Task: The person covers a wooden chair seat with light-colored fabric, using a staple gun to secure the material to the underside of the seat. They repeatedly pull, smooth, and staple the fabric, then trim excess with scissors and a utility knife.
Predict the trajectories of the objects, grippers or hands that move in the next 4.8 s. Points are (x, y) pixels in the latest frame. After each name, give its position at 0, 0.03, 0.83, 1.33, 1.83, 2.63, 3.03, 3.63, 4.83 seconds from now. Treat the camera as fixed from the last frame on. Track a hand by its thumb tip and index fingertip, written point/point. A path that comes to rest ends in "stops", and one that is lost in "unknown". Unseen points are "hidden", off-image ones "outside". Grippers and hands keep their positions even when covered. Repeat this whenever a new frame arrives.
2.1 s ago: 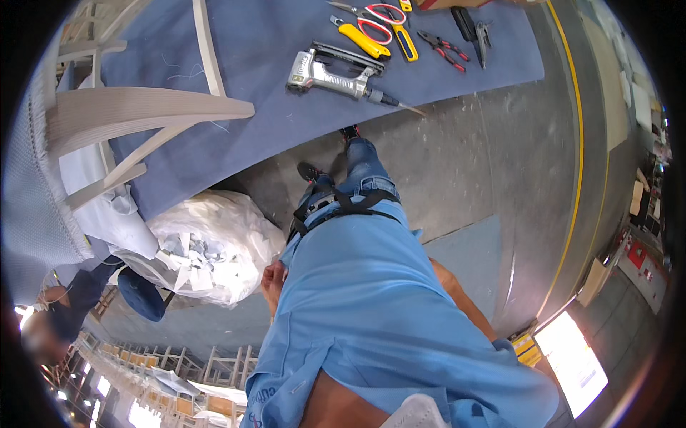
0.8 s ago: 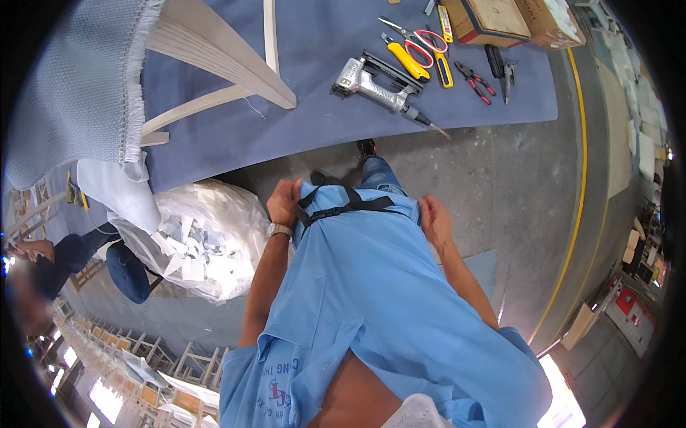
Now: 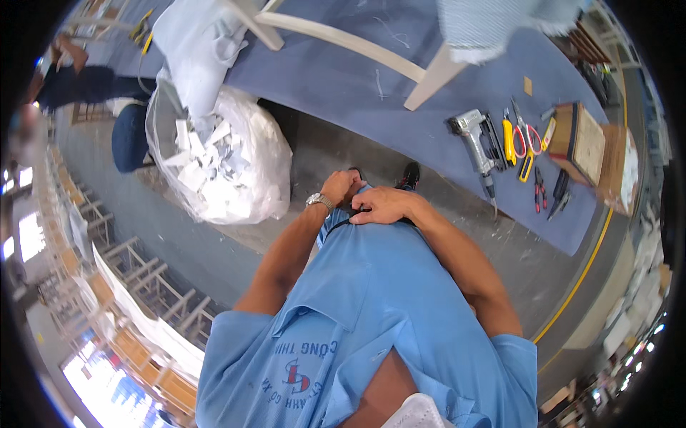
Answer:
left hand: (364, 186)/(356, 187) (363, 184)/(355, 185) (321, 196)/(316, 204) (324, 183)/(315, 186) (321, 165)/(319, 173) (335, 144)/(334, 147) (322, 218)/(323, 207) (358, 212)/(368, 216) (397, 231)/(388, 217)
right hand: (355, 222)/(363, 212) (354, 226)/(361, 214) (427, 269)/(428, 260) (384, 312)/(382, 298) (359, 295)/(352, 284) (405, 264)/(408, 252) (442, 233)/(446, 227) (464, 183)/(461, 181) (466, 128)/(464, 123)

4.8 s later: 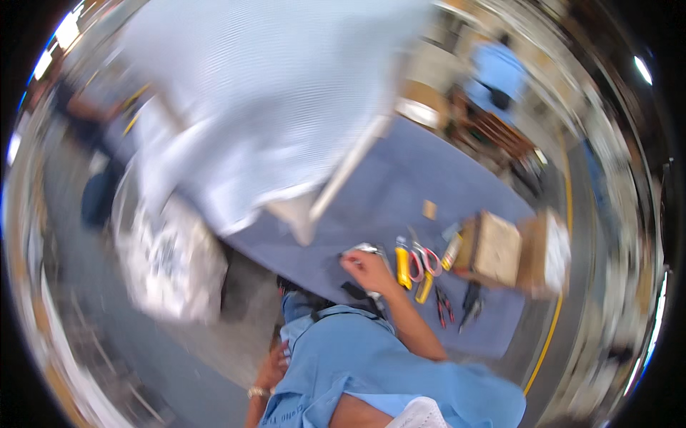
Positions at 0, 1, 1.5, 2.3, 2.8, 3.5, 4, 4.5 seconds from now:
silver pneumatic staple gun: (371, 259) (371, 259) (371, 259) (371, 259) (371, 259) (366, 266) (409, 189) (374, 192)
light blue seat fabric: (273, 96) (273, 96) (276, 54) (260, 129) (254, 182) (273, 66) (279, 36) (281, 35)
left hand: (288, 350)/(285, 337) (260, 325)/(253, 317) (135, 193)/(93, 147) unknown
right hand: (349, 264)/(349, 260) (369, 260)/(368, 258) (382, 118)/(351, 103) unknown

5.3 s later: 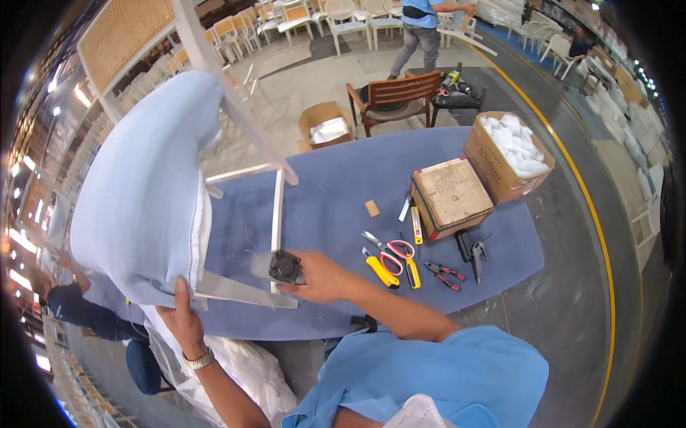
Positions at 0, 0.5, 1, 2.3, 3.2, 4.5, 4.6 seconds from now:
silver pneumatic staple gun: (281, 267) (318, 306) (318, 306) (337, 296) (214, 257) (211, 279) (210, 275)
light blue seat fabric: (145, 193) (138, 192) (132, 210) (142, 202) (141, 205) (149, 220) (148, 226)
left hand: (177, 280)/(164, 269) (195, 275)/(182, 263) (203, 267)/(188, 251) (183, 251)/(162, 250) (185, 269)/(174, 261) (157, 289)/(166, 266) (156, 285)/(166, 261)
right hand: (280, 290)/(276, 268) (222, 236)/(216, 241) (202, 195)/(196, 207) (343, 313)/(332, 295) (230, 281)/(222, 269) (235, 303)/(216, 273) (232, 301)/(215, 271)

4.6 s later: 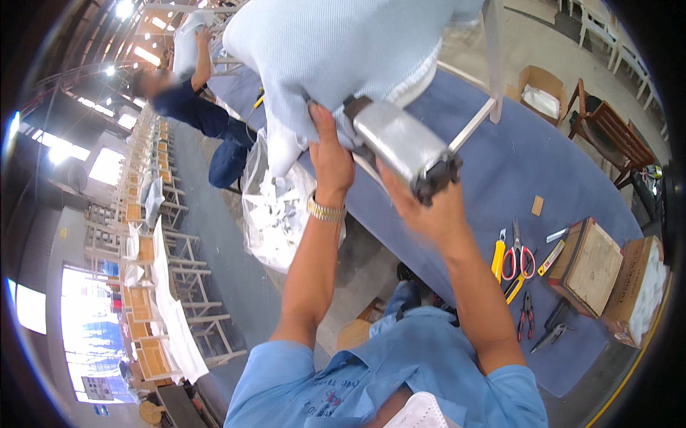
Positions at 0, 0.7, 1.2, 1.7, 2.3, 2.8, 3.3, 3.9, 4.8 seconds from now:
silver pneumatic staple gun: (399, 148) (461, 261) (450, 267) stops
red and white scissors: (518, 254) (518, 254) (512, 246) (520, 248) (413, 198) (391, 175) (453, 213) (515, 255) (515, 255)
light blue seat fabric: (338, 48) (356, 28) (334, 69) (346, 61) (340, 53) (344, 47) (347, 37) (337, 41) (354, 28)
left hand: (306, 109)/(333, 92) (336, 84)/(328, 74) (330, 121)/(310, 101) (343, 122)/(314, 101) (344, 129)/(328, 122) (340, 132)/(329, 124) (294, 162)/(310, 137) (392, 66)/(447, 105) (404, 84)/(444, 95)
right hand: (383, 182)/(392, 142) (436, 263)/(446, 246) (509, 258)/(516, 243) (521, 260)/(529, 240) (392, 215)/(389, 166) (375, 195)/(379, 163) (445, 222)/(457, 197) (476, 248)/(491, 240) unknown

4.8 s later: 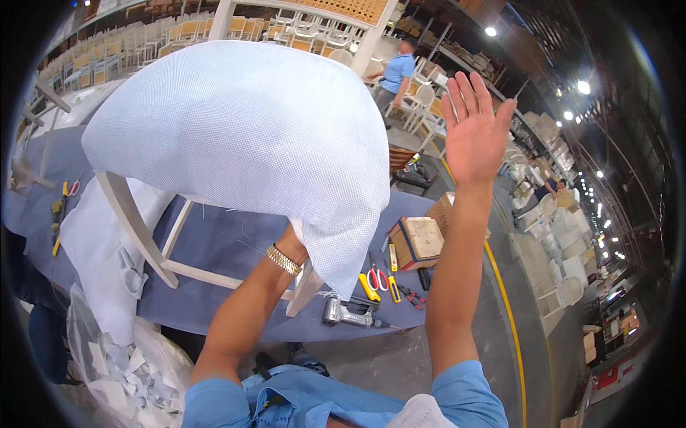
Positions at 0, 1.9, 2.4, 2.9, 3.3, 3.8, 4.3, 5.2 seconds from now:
silver pneumatic staple gun: (348, 312) (410, 288) (412, 248) (361, 240) (358, 240) (370, 247) (361, 221) (369, 192)
light blue seat fabric: (252, 134) (253, 181) (268, 167) (293, 161) (294, 159) (291, 174) (282, 169) (284, 163)
left hand: (313, 185)/(347, 186) (269, 199)/(293, 187) (272, 201)/(284, 181) (292, 226)/(288, 200) (297, 228)/(287, 202) (293, 237)/(282, 206) (280, 227)/(272, 198) (277, 248)/(270, 213)
right hand: (512, 104)/(473, 75) (408, 291)/(402, 281) (377, 257)/(379, 235) (358, 242)/(351, 222) (354, 236)/(352, 222) (361, 240)/(357, 228) (356, 245)/(358, 229) (364, 224)/(364, 209)

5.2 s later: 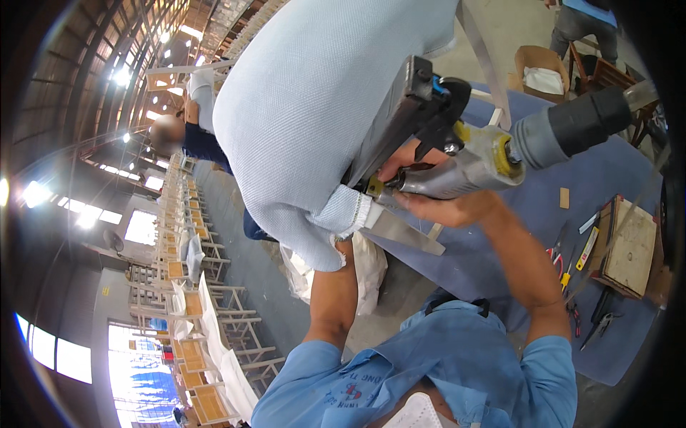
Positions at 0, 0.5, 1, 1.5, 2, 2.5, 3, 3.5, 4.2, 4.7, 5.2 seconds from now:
silver pneumatic staple gun: (429, 150) (502, 248) (503, 262) (484, 260) stops
red and white scissors: (555, 257) (555, 257) (555, 257) (555, 257) (555, 257) (555, 257) (555, 257) (555, 257) (555, 257) (556, 255) (523, 191)
thick yellow utility knife: (532, 263) (532, 263) (532, 263) (534, 256) (512, 173) (327, 159) (329, 159) (333, 151) (534, 238) (514, 250) (514, 250)
light blue seat fabric: (316, 118) (307, 123) (307, 123) (306, 132) (295, 116) (286, 113) (281, 115) (286, 115) (301, 157) (287, 147) (287, 147)
left hand: (283, 204)/(324, 163) (324, 205)/(366, 175) (332, 202)/(372, 175) (335, 198)/(340, 184) (303, 176)/(310, 158) (320, 181)/(337, 175) (315, 185)/(326, 169) (312, 188)/(319, 169) (323, 194)/(337, 199) (325, 240)/(341, 211) (294, 221)/(349, 192)
right hand: (403, 200)/(393, 180) (478, 251)/(485, 231) (489, 260)/(483, 258) (531, 269)/(543, 258) (512, 165)/(504, 145) (351, 149)/(326, 146) (347, 143)/(326, 142) (350, 136)/(334, 132) (529, 246)/(534, 228) (550, 271)/(561, 254) (518, 194)/(520, 176)

